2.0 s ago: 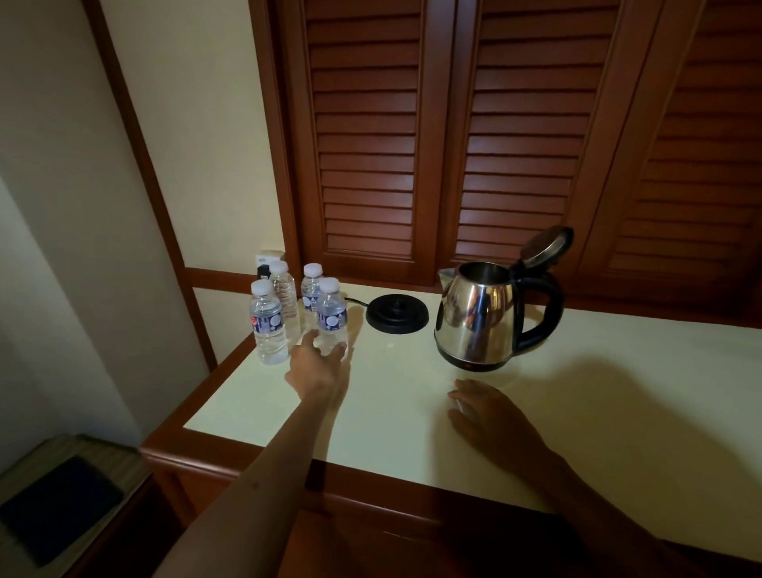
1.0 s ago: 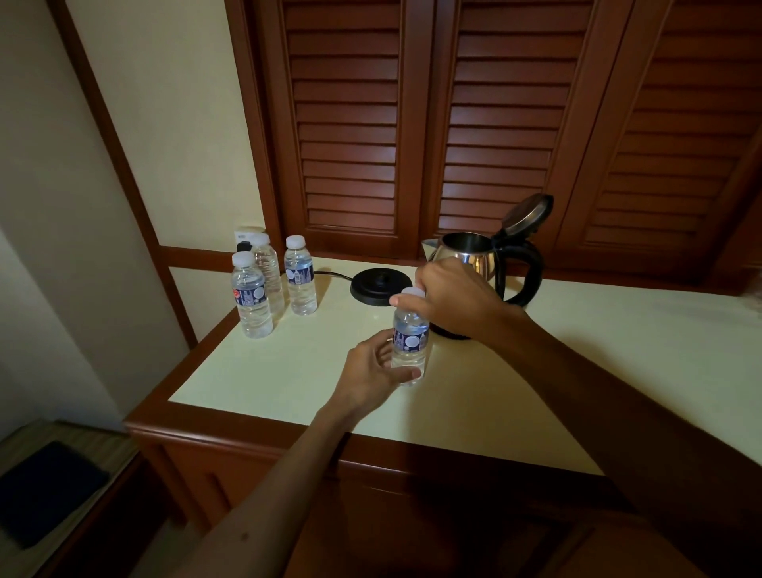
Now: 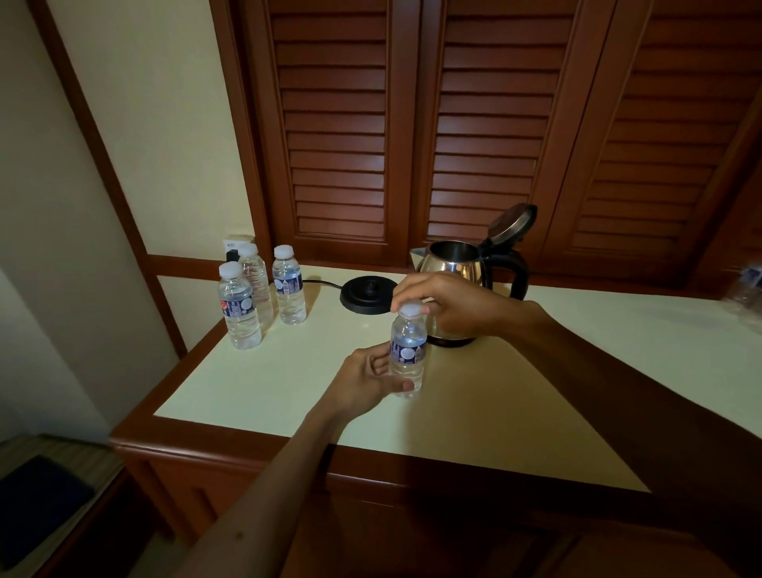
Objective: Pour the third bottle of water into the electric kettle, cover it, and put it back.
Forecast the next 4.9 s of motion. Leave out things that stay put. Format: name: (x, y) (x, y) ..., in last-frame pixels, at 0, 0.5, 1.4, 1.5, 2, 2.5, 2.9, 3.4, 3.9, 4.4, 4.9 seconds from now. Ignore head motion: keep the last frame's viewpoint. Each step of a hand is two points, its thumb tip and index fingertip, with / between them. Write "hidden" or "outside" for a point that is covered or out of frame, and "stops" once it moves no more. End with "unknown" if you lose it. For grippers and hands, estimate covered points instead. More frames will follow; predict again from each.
blue-labelled water bottle: (407, 352) (432, 351) (425, 311) (421, 295) (412, 253) (417, 243) (413, 243) (417, 241) (422, 239) stops
white bottle cap: (411, 310) (437, 306) (478, 350) (482, 354) (502, 376) stops
left hand: (413, 388)/(415, 354) (426, 385)/(441, 360) (437, 339)/(427, 304) (434, 323)/(425, 289) (412, 284)/(403, 263) (411, 266)/(402, 240) (406, 263)/(400, 230) (408, 261)/(404, 222) (408, 252)/(415, 219) (414, 236)/(426, 203) (413, 230)/(434, 201)
right hand: (424, 312)/(391, 313) (443, 312)/(421, 305) (513, 354)/(514, 344) (524, 358)/(524, 344) (525, 361)/(526, 349) (527, 362)/(527, 352) (529, 367)/(530, 361) (529, 369)/(530, 363) (525, 361)/(525, 349) stops

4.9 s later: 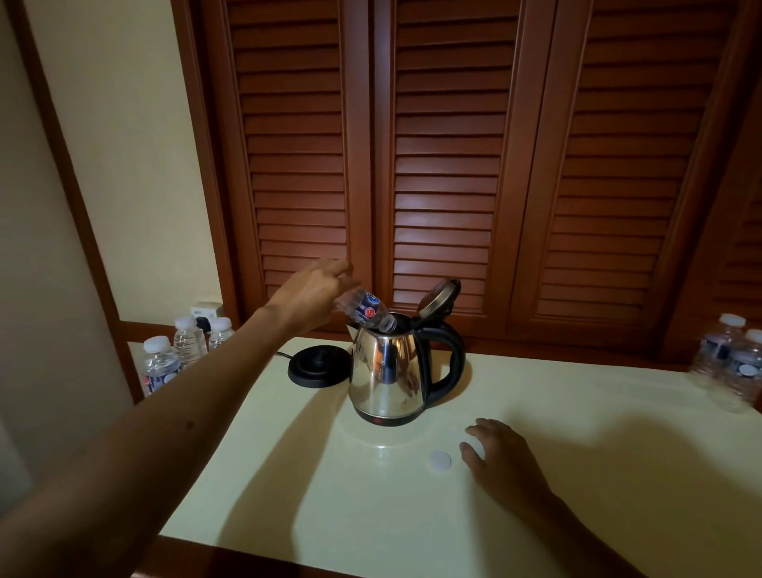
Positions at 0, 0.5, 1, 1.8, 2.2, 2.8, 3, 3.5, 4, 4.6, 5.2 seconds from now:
blue-labelled water bottle: (363, 309) (353, 311) (352, 404) (350, 406) (348, 408) (350, 408) (349, 409) (394, 408) (630, 413) outside outside
white bottle cap: (439, 460) hidden hidden (343, 366) hidden hidden hidden (397, 370) (636, 379) outside outside
left hand: (341, 304)/(362, 276) (330, 328)/(337, 290) (357, 440)/(346, 413) (351, 454)/(341, 431) (351, 458)/(338, 433) (357, 457)/(340, 437) (358, 456)/(339, 432) (392, 460)/(383, 423) (564, 455)/(556, 444) (621, 434)/(600, 422) (611, 430)/(600, 427)
right hand: (464, 443)/(468, 426) (463, 443)/(464, 447) (399, 444)/(404, 435) (338, 371)/(340, 368) (345, 370)/(347, 367) (344, 352)/(354, 348) (332, 352)/(359, 368) (377, 397)/(388, 384) (609, 410)/(621, 389) outside outside

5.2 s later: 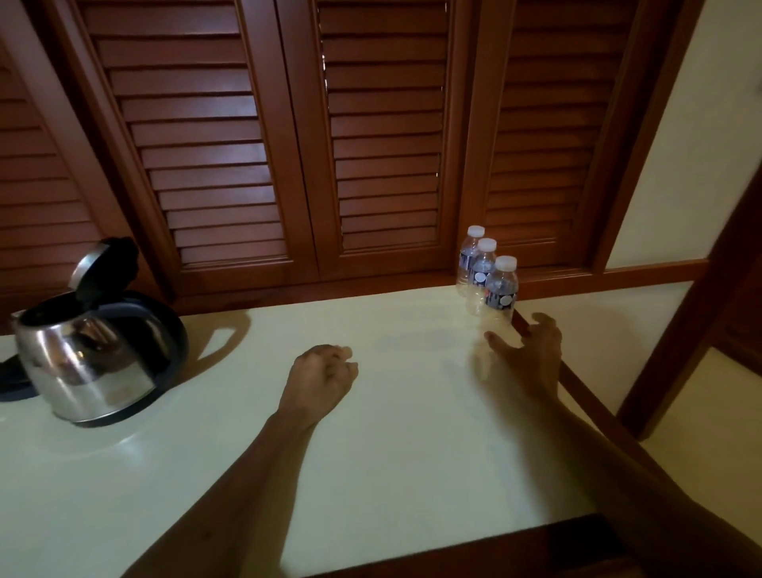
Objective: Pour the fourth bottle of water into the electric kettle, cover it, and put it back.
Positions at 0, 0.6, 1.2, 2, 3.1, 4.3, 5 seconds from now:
white bottle cap: outside outside outside outside outside hidden (89, 459)
left hand: (352, 365)/(349, 363) (18, 487)/(22, 500) outside outside outside outside outside
right hand: (486, 333)/(530, 316) (109, 475)/(128, 438) outside outside outside (45, 471)/(64, 446) (112, 461)/(137, 428)

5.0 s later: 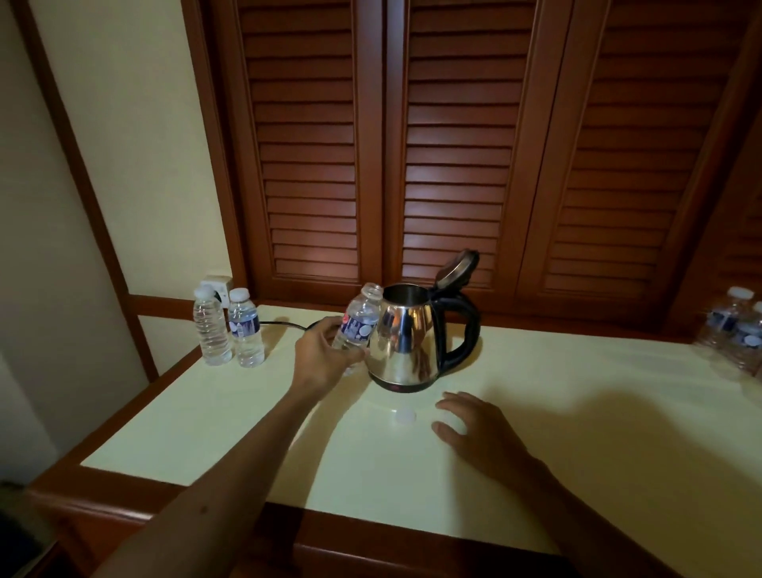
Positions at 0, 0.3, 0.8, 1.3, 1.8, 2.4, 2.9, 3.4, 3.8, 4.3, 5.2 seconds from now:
blue-labelled water bottle: (357, 327) (363, 300) (370, 290) (370, 287) (370, 285) (373, 284) (374, 279) (378, 277) (374, 278) (355, 333) (340, 370)
white bottle cap: (404, 416) (404, 416) (404, 416) (404, 416) (404, 416) (404, 416) (404, 416) (404, 416) (404, 416) (405, 415) (343, 334)
left hand: (370, 354)/(348, 320) (365, 329)/(350, 292) (363, 318)/(356, 283) (360, 308)/(361, 277) (359, 304)/(361, 270) (360, 297)/(365, 270) (354, 287)/(367, 260) (358, 274)/(377, 250) (354, 283)/(369, 258) (356, 367)/(345, 336) (347, 407)/(338, 363)
right hand: (434, 421)/(436, 402) (436, 425)/(436, 406) (438, 425)/(437, 404) (439, 425)/(437, 402) (438, 425)/(437, 403) (436, 426)/(437, 406) (438, 425)/(437, 405) (438, 421)/(438, 401) (435, 418)/(438, 401) (391, 421)/(396, 403) (339, 336)/(327, 326)

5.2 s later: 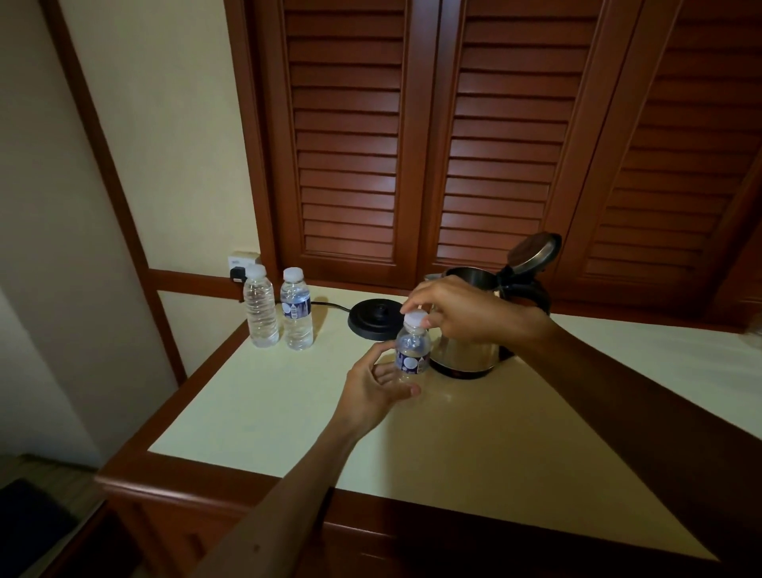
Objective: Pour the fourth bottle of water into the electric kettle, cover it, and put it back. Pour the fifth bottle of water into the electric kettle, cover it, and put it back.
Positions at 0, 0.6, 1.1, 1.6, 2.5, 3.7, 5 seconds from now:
blue-labelled water bottle: (411, 356) (407, 358) (409, 359) (412, 356) (695, 372) (759, 304) (734, 318)
white bottle cap: (416, 319) (413, 322) (415, 321) (417, 320) (694, 335) outside outside
left hand: (421, 394)/(407, 348) (419, 395)/(408, 346) (421, 396)/(409, 348) (419, 392)/(407, 345) (570, 415)/(574, 417) (660, 371)/(630, 354) (409, 429)/(406, 414)
right hand: (417, 322)/(401, 310) (418, 323)/(401, 308) (396, 308)/(430, 318) (401, 345)/(418, 334) (641, 382)/(659, 350) (713, 324)/(726, 323) (463, 423)/(467, 415)

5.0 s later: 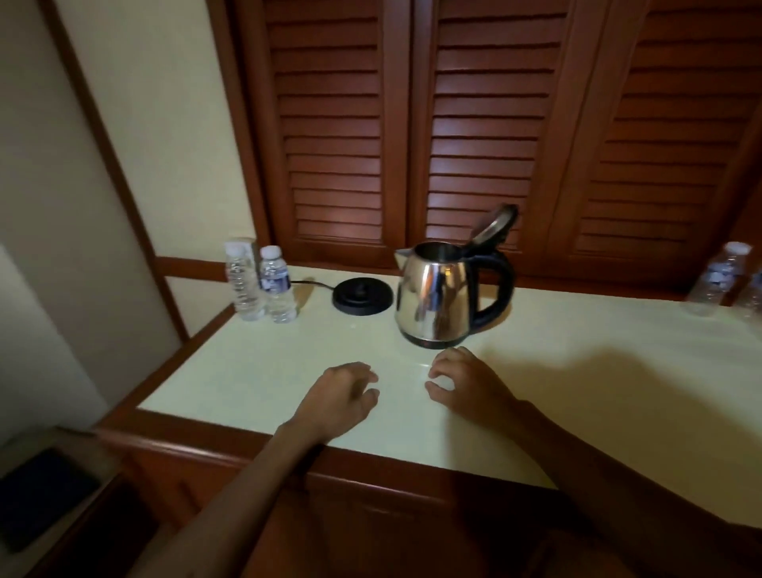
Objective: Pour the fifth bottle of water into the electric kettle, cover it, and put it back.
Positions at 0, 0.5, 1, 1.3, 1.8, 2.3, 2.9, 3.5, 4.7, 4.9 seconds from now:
unlabelled clear water bottle: (243, 282) (243, 282) (247, 283) (239, 291) (269, 327) (337, 338) (339, 341) (339, 338) (373, 336) (379, 324)
white bottle cap: (235, 249) (235, 249) (241, 250) (232, 257) (263, 287) (332, 297) (335, 301) (336, 299) (433, 375) (433, 375)
left hand: (376, 391)/(376, 379) (245, 329)/(245, 330) (262, 311)/(256, 291) (256, 321)/(243, 303) (287, 360)/(271, 333) (358, 377)/(344, 346) (353, 380)/(349, 347) (353, 378)/(348, 347) (390, 351)/(369, 322) (397, 335)/(368, 307)
right hand: (428, 386)/(434, 381) (323, 370)/(333, 341) (325, 369)/(332, 338) (325, 369)/(332, 340) (317, 333)/(323, 331) (319, 297)/(341, 308) (335, 308)/(330, 309) (329, 310)/(323, 304) (472, 394)/(465, 364) (472, 393)/(465, 362)

